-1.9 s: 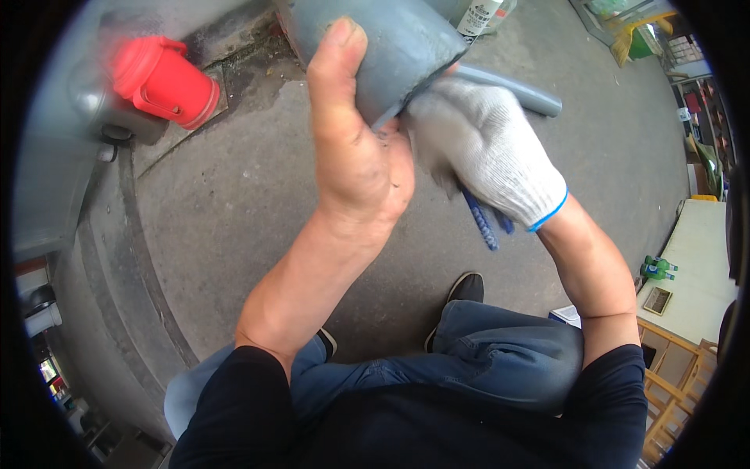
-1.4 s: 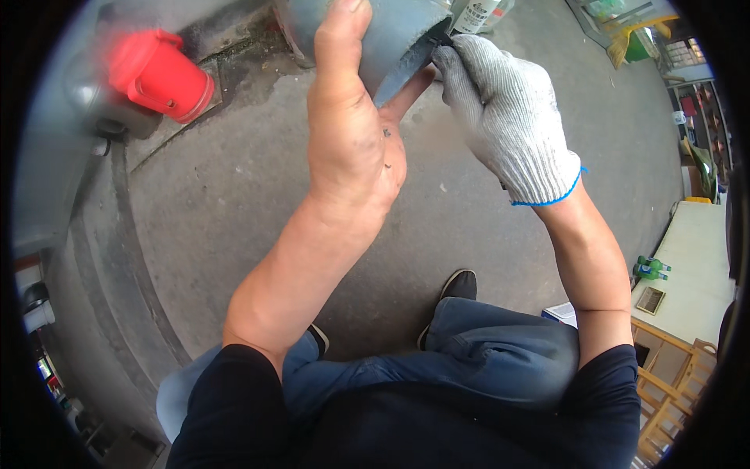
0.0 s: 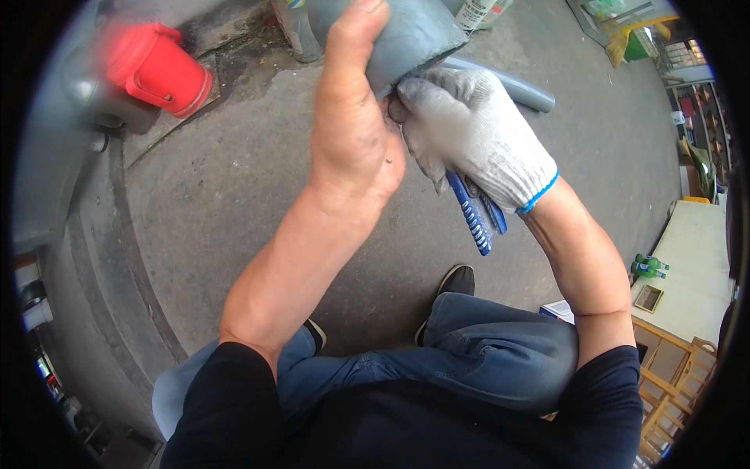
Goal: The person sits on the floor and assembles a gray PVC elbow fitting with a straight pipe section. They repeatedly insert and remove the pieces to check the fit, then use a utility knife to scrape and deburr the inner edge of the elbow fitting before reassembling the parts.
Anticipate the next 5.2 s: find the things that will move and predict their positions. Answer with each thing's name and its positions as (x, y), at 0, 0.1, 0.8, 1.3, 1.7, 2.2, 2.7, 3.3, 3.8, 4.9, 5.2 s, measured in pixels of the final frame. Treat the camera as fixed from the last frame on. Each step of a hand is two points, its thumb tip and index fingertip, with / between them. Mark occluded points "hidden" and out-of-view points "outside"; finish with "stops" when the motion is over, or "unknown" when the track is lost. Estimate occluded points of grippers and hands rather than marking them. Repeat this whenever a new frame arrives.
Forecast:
gray PVC elbow fitting: (398, 33) (391, 32) (299, 100) (305, 131) (311, 72) (194, 4) (185, 46) (206, 72) (202, 75) (190, 70) (153, 121)
straight gray PVC pipe: (502, 82) (502, 82) (502, 82) (457, 52) (421, 53) (222, 143) (182, 200) (239, 185) (250, 187) (271, 175) (225, 175)
utility knife: (459, 197) (470, 195) (441, 156) (432, 145) stops
left hand: outside outside (293, 96)/(295, 108) (318, 130)/(280, 131) (299, 49)/(303, 65) (149, 2)/outside (156, 44)/(203, 32) (183, 68)/(207, 67) (172, 72)/(199, 69) (186, 75)/(205, 71) (111, 78)/(161, 79)
right hand: (402, 89)/(395, 121) (408, 85)/(396, 108) (406, 128)/(412, 119) (455, 96)/(449, 66) (451, 126)/(451, 76) (331, 199)/(342, 96) (272, 194)/(297, 133) (271, 185)/(287, 136) (250, 171)/(260, 94) (244, 164)/(264, 99) (235, 212)/(239, 128)

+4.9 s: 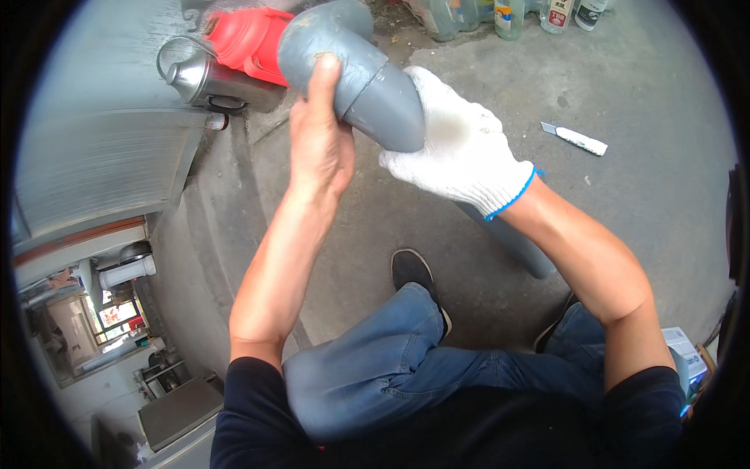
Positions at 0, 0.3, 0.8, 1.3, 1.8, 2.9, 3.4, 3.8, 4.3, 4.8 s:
gray PVC elbow fitting: (322, 49) (284, 102) (280, 203) (272, 220) (270, 221) (268, 212) (265, 223) (274, 221) (364, 123) (426, 118)
straight gray PVC pipe: (445, 170) (381, 161) (357, 232) (350, 242) (348, 245) (355, 257) (350, 265) (354, 257) (441, 252) (465, 240)
left hand: (322, 54)/(337, 51) (223, 62)/(285, 60) (266, 140)/(279, 149) (262, 153)/(277, 166) (255, 159)/(269, 173) (240, 166)/(274, 127) (231, 165)/(266, 156) (234, 167)/(271, 171) (376, 167)/(342, 113) (433, 153)/(410, 120)
right hand: (395, 149)/(412, 81) (387, 201)/(391, 111) (369, 259)/(358, 187) (361, 265)/(359, 205) (355, 271)/(355, 212) (360, 299)/(350, 216) (351, 296)/(355, 232) (338, 290)/(349, 237) (381, 190)/(385, 150) (435, 153)/(444, 139)

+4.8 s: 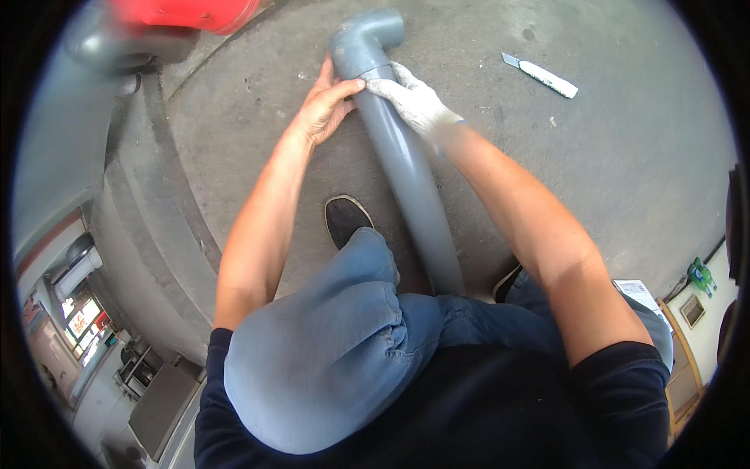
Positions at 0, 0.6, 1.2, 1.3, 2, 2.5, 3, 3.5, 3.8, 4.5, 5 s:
gray PVC elbow fitting: (361, 42) (379, 16) (701, 151) (701, 152) (690, 178) (696, 185) (696, 167) (687, 169) (685, 181) (698, 121) hidden
straight gray PVC pipe: (410, 182) (412, 160) (483, 168) (480, 167) (614, 160) (616, 170) (621, 159) (455, 138) (453, 144) (445, 164) (636, 123)
left hand: (369, 82)/(342, 46) (409, 59)/(384, 41) (638, 198)/(653, 72) (626, 210)/(648, 88) (587, 199)/(601, 107) (586, 213)/(611, 132) (604, 189)/(613, 88) (557, 182)/(585, 95) (555, 199)/(596, 110) (548, 221)/(562, 171) (621, 191)/(655, 29)
right hand: (371, 82)/(382, 66) outside unknown

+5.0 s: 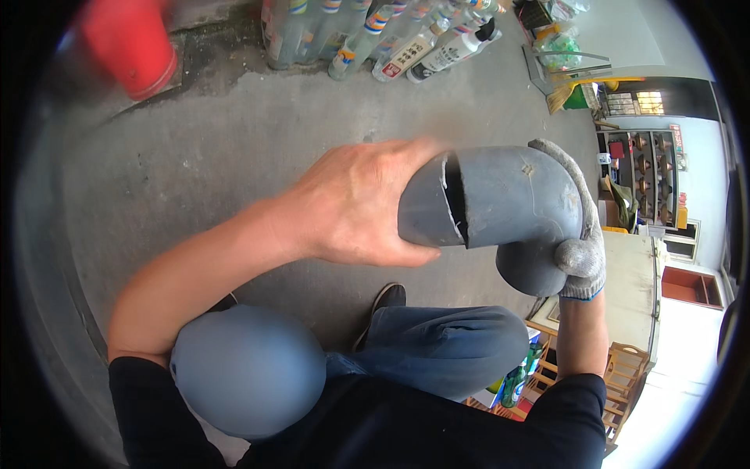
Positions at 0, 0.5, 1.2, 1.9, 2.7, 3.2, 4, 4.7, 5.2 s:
gray PVC elbow fitting: (525, 205) (524, 223) (542, 263) (537, 274) (544, 277) (533, 262) (429, 196) (446, 217) (400, 190)
straight gray PVC pipe: (422, 209) (337, 257) (364, 273) (371, 284) (448, 278) (450, 268) (239, 222) (345, 232) (227, 266)
left hand: (417, 244)/(442, 155) (427, 274)/(461, 178) (440, 298)/(483, 229) (441, 310)/(482, 241) (434, 315)/(461, 255) (436, 303)/(454, 239) (344, 245)/(350, 176) (351, 281)/(370, 186) (353, 237)/(323, 210)
right hand: (558, 259)/(532, 146) (539, 304)/(543, 142) (532, 333)/(554, 204) (522, 307)/(540, 219) (536, 286)/(534, 237) (519, 325)/(546, 208) (428, 229)/(435, 150) (453, 288)/(482, 152) (404, 220)/(383, 166)

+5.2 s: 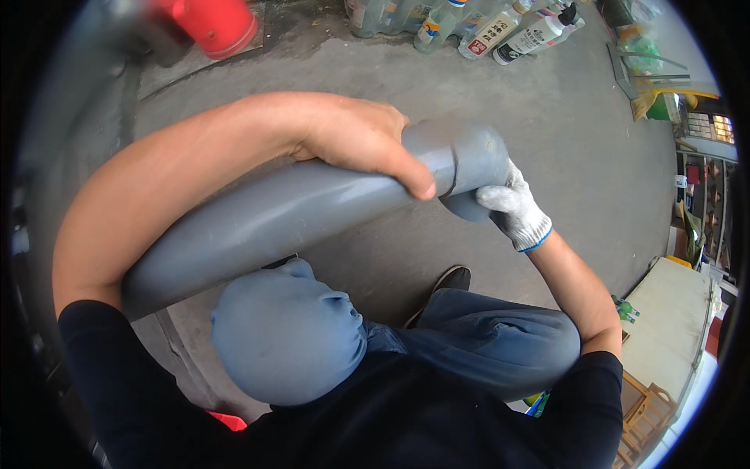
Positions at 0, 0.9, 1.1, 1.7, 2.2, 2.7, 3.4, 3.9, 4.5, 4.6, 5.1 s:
gray PVC elbow fitting: (478, 164) (497, 166) (545, 138) (549, 156) (526, 239) (535, 233) (535, 225) (540, 141) outside (420, 18) (391, 192)
straight gray PVC pipe: (287, 211) (297, 223) (323, 207) (324, 205) (419, 232) (443, 220) (456, 215) (350, 175) (268, 112) (257, 168) (267, 194)
left hand: (421, 198)/(397, 173) (431, 217)/(396, 153) (463, 207)/(453, 116) (421, 227)/(448, 159) (410, 298)/(459, 199) (430, 272)/(477, 181) (443, 256)/(477, 182) (442, 204)/(477, 118) (361, 41)/(380, 15) (358, 89)/(378, 86) (335, 222)/(351, 177)
right hand: (478, 194)/(463, 140) (483, 212)/(492, 132) (537, 195)/(564, 97) (581, 256)/(566, 79) (510, 334)/(555, 176) (516, 329)/(570, 176) (521, 321)/(573, 166) (572, 178)/(586, 95) outside outside (409, 155)/(408, 173)

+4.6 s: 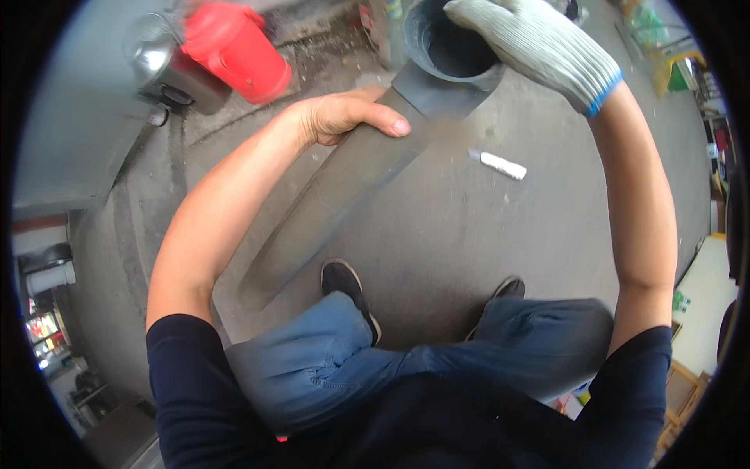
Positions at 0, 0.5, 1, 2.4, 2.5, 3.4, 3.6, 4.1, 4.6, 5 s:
gray PVC elbow fitting: (448, 59) (445, 211) (438, 193) (461, 187) (468, 175) (482, 238) (501, 244) (505, 247) (491, 241) (488, 245)
straight gray PVC pipe: (328, 199) (331, 223) (349, 232) (415, 198) (353, 254) (365, 304) (372, 307) (421, 273) stops
left hand: (408, 125)/(422, 118) (397, 243)/(407, 201) (401, 219)/(405, 202) (412, 223)/(402, 182) (425, 226)/(412, 183) (423, 304)/(433, 244) (433, 304)/(435, 244) (420, 306)/(426, 248) (422, 307)/(426, 241) (424, 309)/(424, 247)
right hand: (455, 19)/(441, 16) (457, 175)/(458, 192) (438, 151)/(431, 161) (482, 160)/(469, 164) (488, 141)/(476, 149) (489, 301)/(497, 184) (502, 309)/(506, 190) (502, 312)/(504, 201) (508, 306)/(494, 179) (513, 317)/(488, 182)

